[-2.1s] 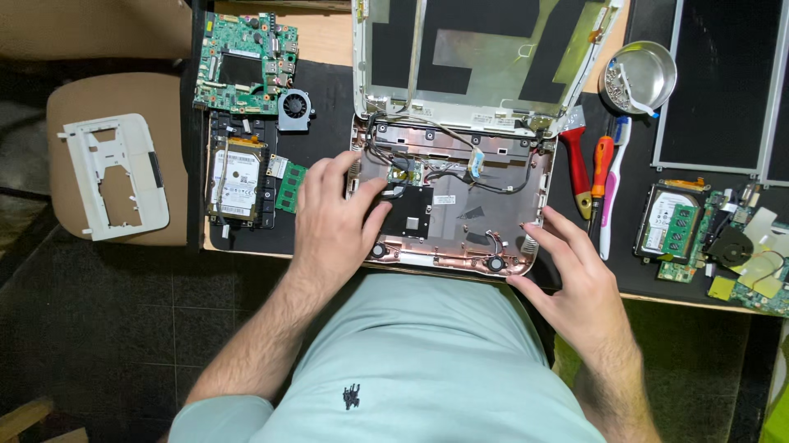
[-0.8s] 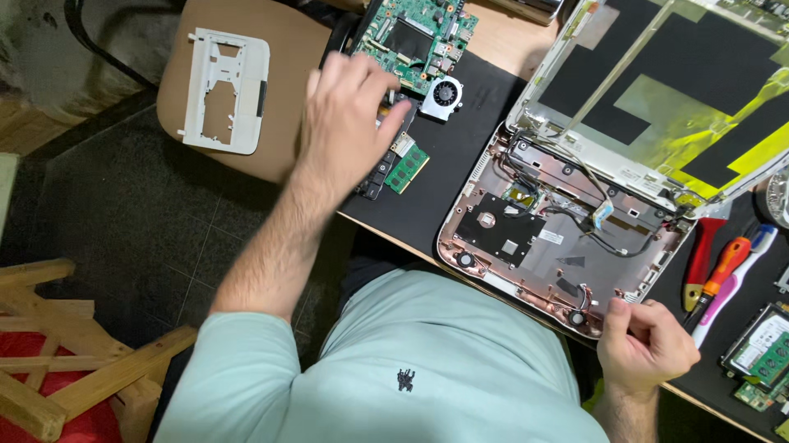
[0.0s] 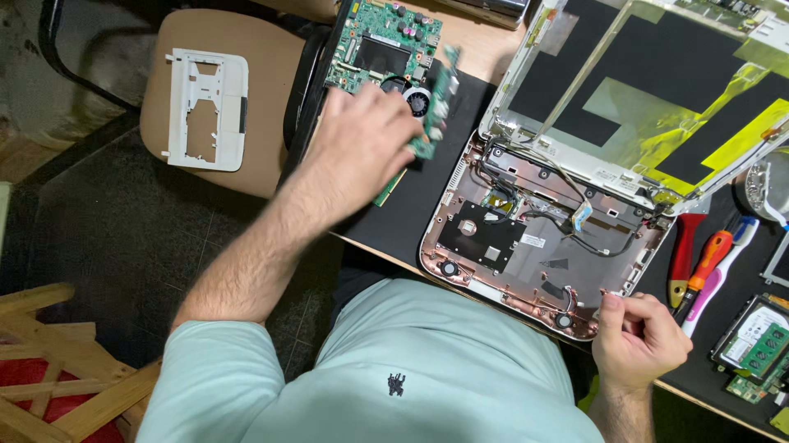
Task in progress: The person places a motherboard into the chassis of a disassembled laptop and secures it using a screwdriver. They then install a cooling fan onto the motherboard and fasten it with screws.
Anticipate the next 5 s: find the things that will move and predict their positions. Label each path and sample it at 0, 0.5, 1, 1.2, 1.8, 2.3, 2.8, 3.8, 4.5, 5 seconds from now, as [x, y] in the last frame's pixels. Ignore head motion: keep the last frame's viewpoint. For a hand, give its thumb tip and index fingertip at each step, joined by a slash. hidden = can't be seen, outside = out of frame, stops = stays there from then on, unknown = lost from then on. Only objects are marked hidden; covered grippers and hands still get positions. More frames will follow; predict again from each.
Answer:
green motherboard: [383, 52] [383, 52] [389, 50] [388, 51] [394, 45] [391, 39] [541, 259] [561, 295] [531, 304] [522, 302]
small L-shaped green port board: [436, 113] [463, 131] stops
left hand: [413, 158]/[417, 130] [393, 102]/[373, 80] [390, 93]/[345, 26] [385, 90]/[345, 23] [393, 82]/[342, 9] [385, 78]/[339, 23] [500, 267]/[517, 229] [523, 305]/[535, 274] [494, 157]/[489, 170] [501, 156]/[493, 174]
right hand: [613, 290]/[614, 309] [616, 291]/[617, 308] [613, 286]/[614, 304] [614, 289]/[615, 303] [621, 289]/[619, 305] [621, 289]/[617, 307] [595, 311]/[600, 255] [625, 346]/[613, 310] [578, 334]/[587, 292] [566, 333]/[574, 291]

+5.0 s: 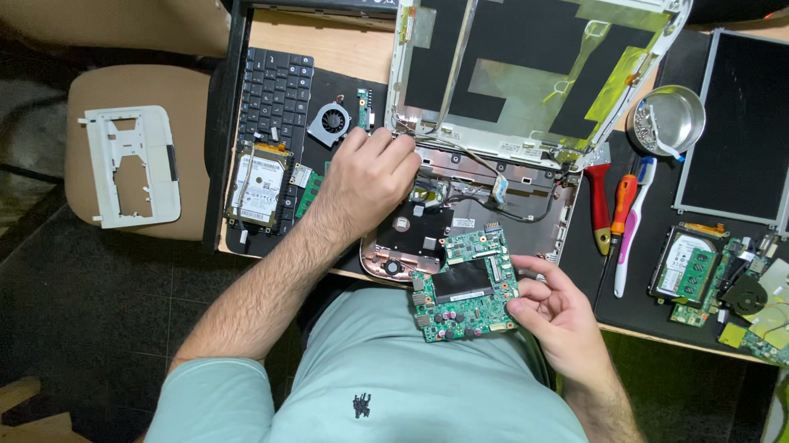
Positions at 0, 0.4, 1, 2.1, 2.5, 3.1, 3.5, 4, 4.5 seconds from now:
green motherboard: [466, 284] [463, 286] [449, 275] [426, 233] [421, 228] [421, 226] [427, 223] [413, 217] [417, 213]
left hand: [406, 151]/[403, 168] [421, 165]/[427, 158] [429, 189]/[430, 179] [447, 169]/[463, 149] [449, 170]/[466, 152] [443, 186]/[459, 163] [424, 194]/[459, 158] [380, 251]/[370, 199] [384, 232]/[377, 202]
right hand: [510, 303]/[510, 262] [507, 305]/[507, 262] [492, 295]/[492, 249] [467, 263]/[472, 218] [447, 269]/[464, 207] [451, 263]/[456, 219] [443, 257]/[445, 237] [442, 257]/[441, 248] [446, 255]/[444, 242]

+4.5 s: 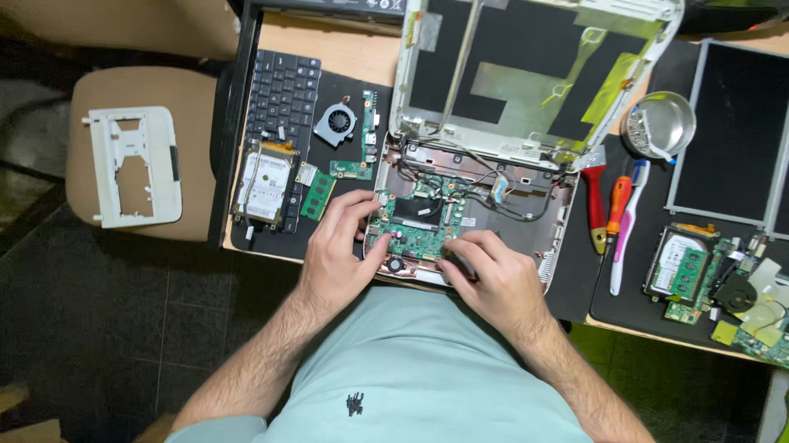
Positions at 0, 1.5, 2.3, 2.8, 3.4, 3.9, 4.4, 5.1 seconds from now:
orange-red screwdriver: [618, 209] [618, 209] [618, 209] [618, 209] [618, 209] [623, 199] [637, 200] [611, 222]
pink and white toothbrush: [626, 224] [626, 224] [626, 224] [626, 224] [626, 224] [626, 224] [626, 224] [618, 205]
left hand: [386, 234]/[380, 205] [390, 227]/[393, 209] [383, 231]/[382, 192] [381, 236]/[387, 196] [448, 286]/[432, 221] [448, 289]/[427, 208] [439, 290]/[413, 198] [435, 289]/[410, 206]
right hand: [446, 257]/[444, 245] [464, 259]/[464, 245] [460, 260]/[462, 242] [458, 259]/[461, 242] [518, 241]/[515, 243] [614, 217]/[628, 227] [623, 208]/[641, 219] [585, 233]/[612, 219]

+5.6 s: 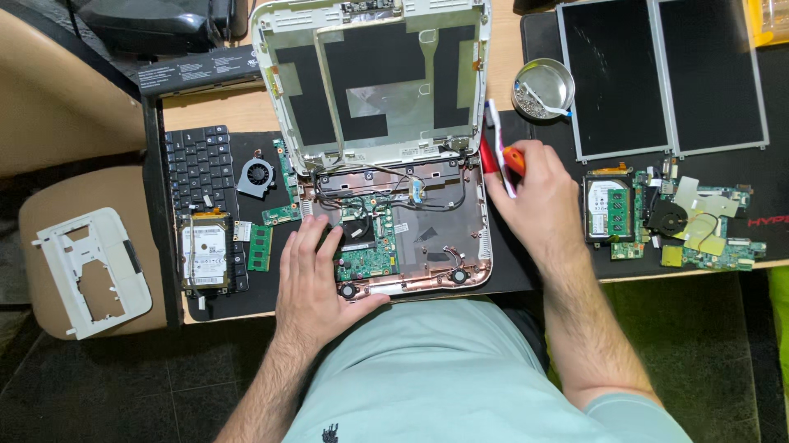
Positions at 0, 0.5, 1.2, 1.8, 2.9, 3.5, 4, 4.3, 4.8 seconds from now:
orange-red screwdriver: [515, 162] [522, 173] [541, 137] [548, 187] [494, 244] [461, 248] [581, 232] [602, 228] [537, 207]
pink and white toothbrush: [499, 148] [493, 124] stops
round metal bowl of screws: [542, 90] [542, 90] [543, 88] [541, 150] [527, 204] stops
white ribbon cable with blue ends: [544, 106] [544, 106] [544, 106] [544, 106] [544, 106] [544, 106] [544, 106] [544, 106] [523, 214]
left hand: [390, 297]/[341, 227] [391, 296]/[341, 227] [391, 296]/[342, 226] [391, 295]/[338, 225] [355, 266]/[318, 231] [346, 221]/[355, 200] [351, 264]/[339, 256] [353, 262]/[342, 255] [354, 261]/[346, 254]
right hand: [492, 177]/[513, 152] [507, 183]/[516, 160] [531, 138]/[539, 111] [535, 185]/[542, 180] [482, 242]/[468, 243] [447, 251]/[443, 251] [605, 238]/[580, 219] [562, 230]/[590, 223] [527, 220]/[544, 208]

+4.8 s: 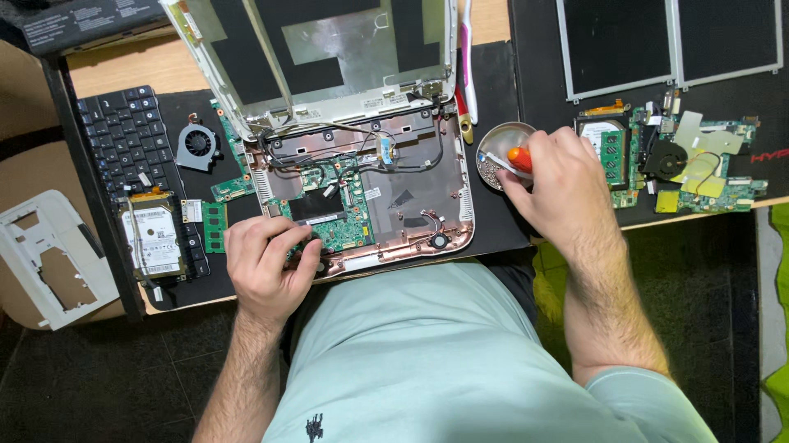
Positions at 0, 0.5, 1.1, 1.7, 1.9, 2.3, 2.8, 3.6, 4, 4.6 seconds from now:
orange-red screwdriver: [521, 160] [522, 156] [554, 149] [551, 94] [563, 111] [605, 163] [573, 177] [539, 164] [554, 186] [529, 189]
white ribbon cable with blue ends: [507, 167] [513, 168] [520, 170] [521, 95] [520, 94] stops
right hand: [511, 173]/[530, 159] [516, 162]/[527, 160] [520, 154]/[539, 160] [537, 97]/[547, 91] [541, 99]/[547, 101] [619, 161]/[594, 152] [515, 181]/[554, 159] [490, 186]/[530, 160] [521, 181]/[545, 190] [502, 180]/[525, 188]

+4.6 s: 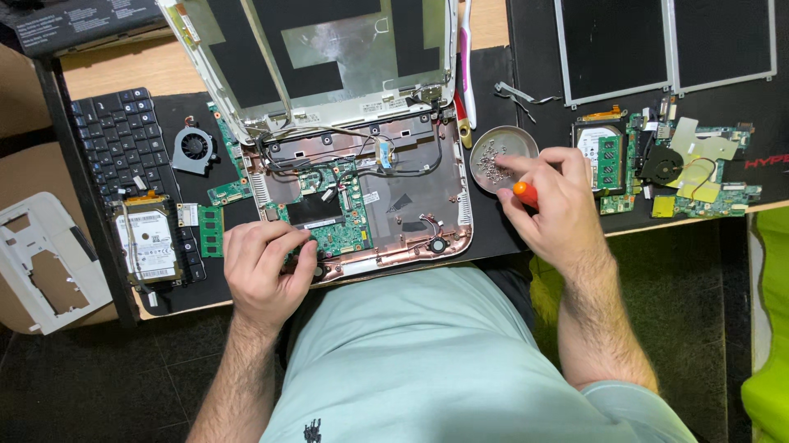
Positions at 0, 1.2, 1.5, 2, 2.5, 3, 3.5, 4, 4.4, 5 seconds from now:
orange-red screwdriver: [526, 194] [546, 148] [535, 148] [529, 150] [472, 190] [407, 205] [400, 214] [401, 217] [384, 237] [380, 239]
left hand: [313, 237]/[308, 235] [311, 237]/[307, 235] [312, 237]/[306, 235] [312, 237]/[306, 237] [301, 243]/[298, 244] [345, 232]/[333, 223] [343, 228]/[342, 231] [320, 239]/[310, 229] [348, 277]/[338, 259] [349, 276]/[343, 258]
right hand: [499, 185]/[522, 193] [518, 143]/[551, 122] [513, 141]/[544, 125] [505, 140]/[535, 125] [474, 192]/[494, 174] [384, 212]/[415, 182] [376, 224]/[404, 199] [383, 223]/[405, 188] [367, 242]/[374, 201] [364, 244]/[364, 209]

